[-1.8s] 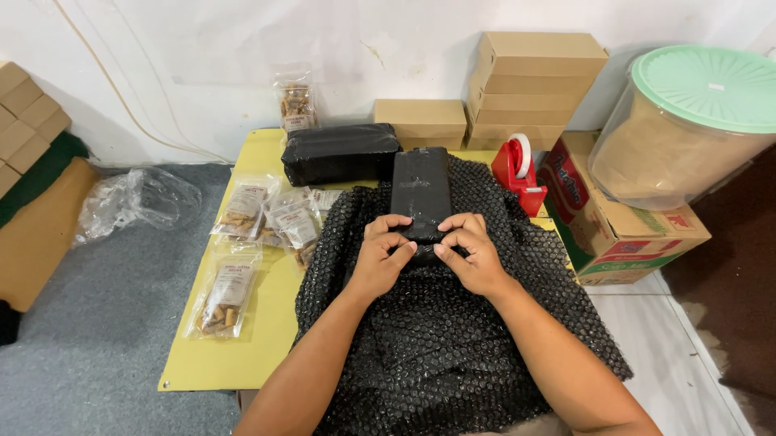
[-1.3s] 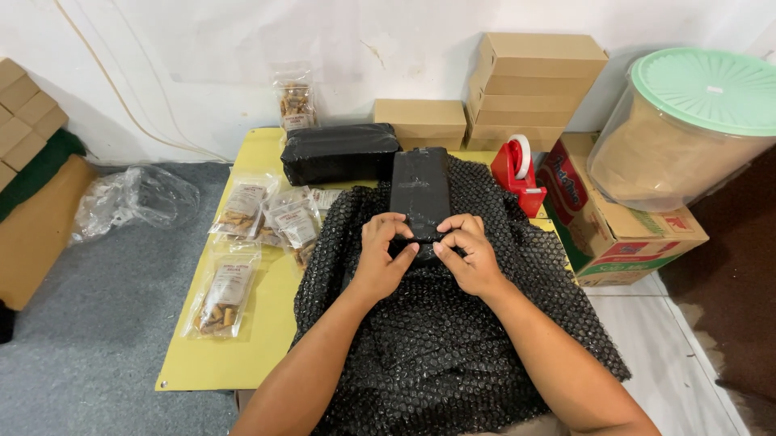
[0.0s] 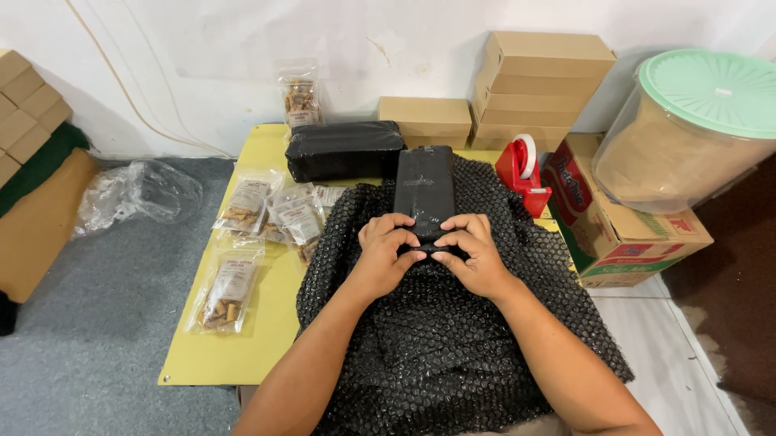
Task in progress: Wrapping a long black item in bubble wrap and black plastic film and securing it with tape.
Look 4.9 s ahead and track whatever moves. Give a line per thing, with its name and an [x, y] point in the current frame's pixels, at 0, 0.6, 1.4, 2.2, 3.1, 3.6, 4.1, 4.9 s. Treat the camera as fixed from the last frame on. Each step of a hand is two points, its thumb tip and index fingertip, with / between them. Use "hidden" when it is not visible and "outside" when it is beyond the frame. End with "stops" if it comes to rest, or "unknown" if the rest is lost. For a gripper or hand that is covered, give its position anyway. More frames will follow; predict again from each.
left hand: [422, 254]/[414, 249] [424, 254]/[413, 246] [428, 247]/[418, 243] [424, 244]/[418, 243] [426, 254]/[419, 241] [424, 246]/[421, 234] stops
right hand: [436, 252]/[439, 246] [437, 246]/[443, 245] [436, 243]/[444, 244] [436, 243]/[435, 239] [445, 240]/[446, 238] [445, 239]/[447, 238] [447, 239]/[448, 236] [512, 180]/[507, 178]

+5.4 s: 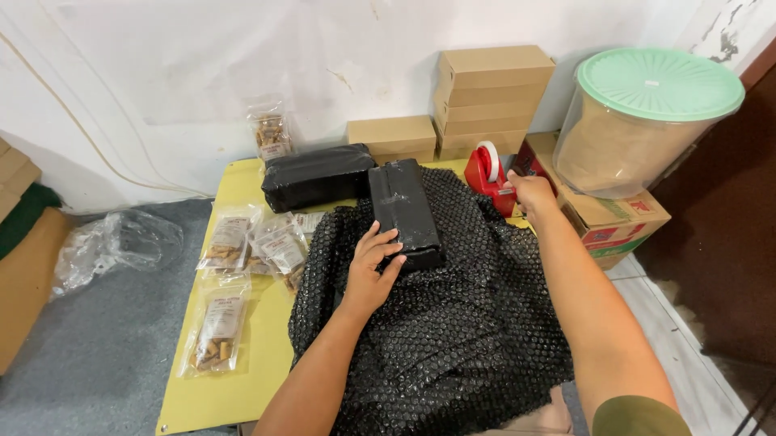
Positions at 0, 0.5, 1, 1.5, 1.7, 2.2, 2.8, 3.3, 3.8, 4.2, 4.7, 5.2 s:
short strip of clear tape: hidden hidden [508, 198] [509, 205] [514, 213] [498, 195] [419, 228] [406, 259] [400, 262] [396, 256] [397, 253] [396, 249]
right hand: [508, 173]/[507, 184] [504, 175]/[510, 181] [510, 199]/[513, 206] [509, 211]/[513, 215] [517, 217]/[518, 219] [502, 201]/[503, 195] [424, 249]/[421, 224] [417, 258]/[411, 260] [413, 266]/[406, 267] [406, 266]/[401, 264] [404, 260]/[404, 260] [404, 255]/[401, 251]

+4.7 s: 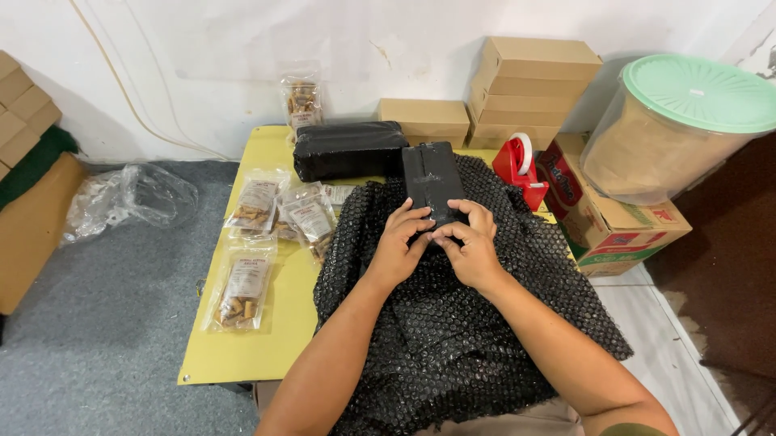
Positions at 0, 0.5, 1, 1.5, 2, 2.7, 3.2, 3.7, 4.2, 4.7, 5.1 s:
left hand: [430, 235]/[433, 224] [428, 234]/[433, 223] [436, 239]/[433, 224] [437, 240]/[428, 226] [438, 242]/[428, 229] [439, 240]/[439, 222] [434, 234]/[434, 210] [444, 238]/[433, 207] [437, 232]/[441, 209] [441, 236]/[450, 219] [440, 237]/[450, 220]
right hand: [438, 239]/[438, 238] [439, 234]/[437, 230] [440, 231]/[439, 229] [438, 226]/[438, 221] [436, 230]/[441, 204] [446, 209]/[456, 194] [479, 202]/[470, 196] [451, 229]/[458, 214] [458, 225]/[465, 197] [525, 163]/[530, 162] [533, 172]/[534, 177]

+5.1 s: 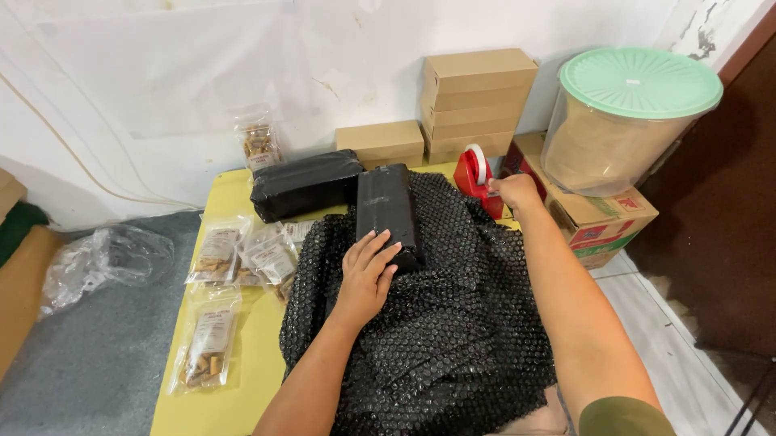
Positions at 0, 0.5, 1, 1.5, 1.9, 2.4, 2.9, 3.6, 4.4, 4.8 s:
short strip of clear tape: hidden [494, 195] [496, 200] [495, 207] [505, 207] [511, 208] [508, 195] [445, 209] [433, 237] [405, 260]
left hand: [393, 265]/[400, 246] [394, 264]/[400, 246] [393, 265]/[400, 246] [394, 264]/[400, 245] [394, 265]/[400, 246] [394, 265]/[400, 245] [394, 264]/[400, 246] [393, 266]/[399, 246] [392, 265]/[398, 245] [391, 266]/[386, 236]
right hand: [487, 182]/[490, 186] [494, 190]/[505, 191] [498, 206]/[504, 209] [496, 217]/[499, 216] [506, 211]/[507, 211] [519, 205]/[518, 202] [522, 192]/[517, 191] [448, 222]/[447, 206] [439, 240]/[435, 239] [411, 259]/[407, 261]

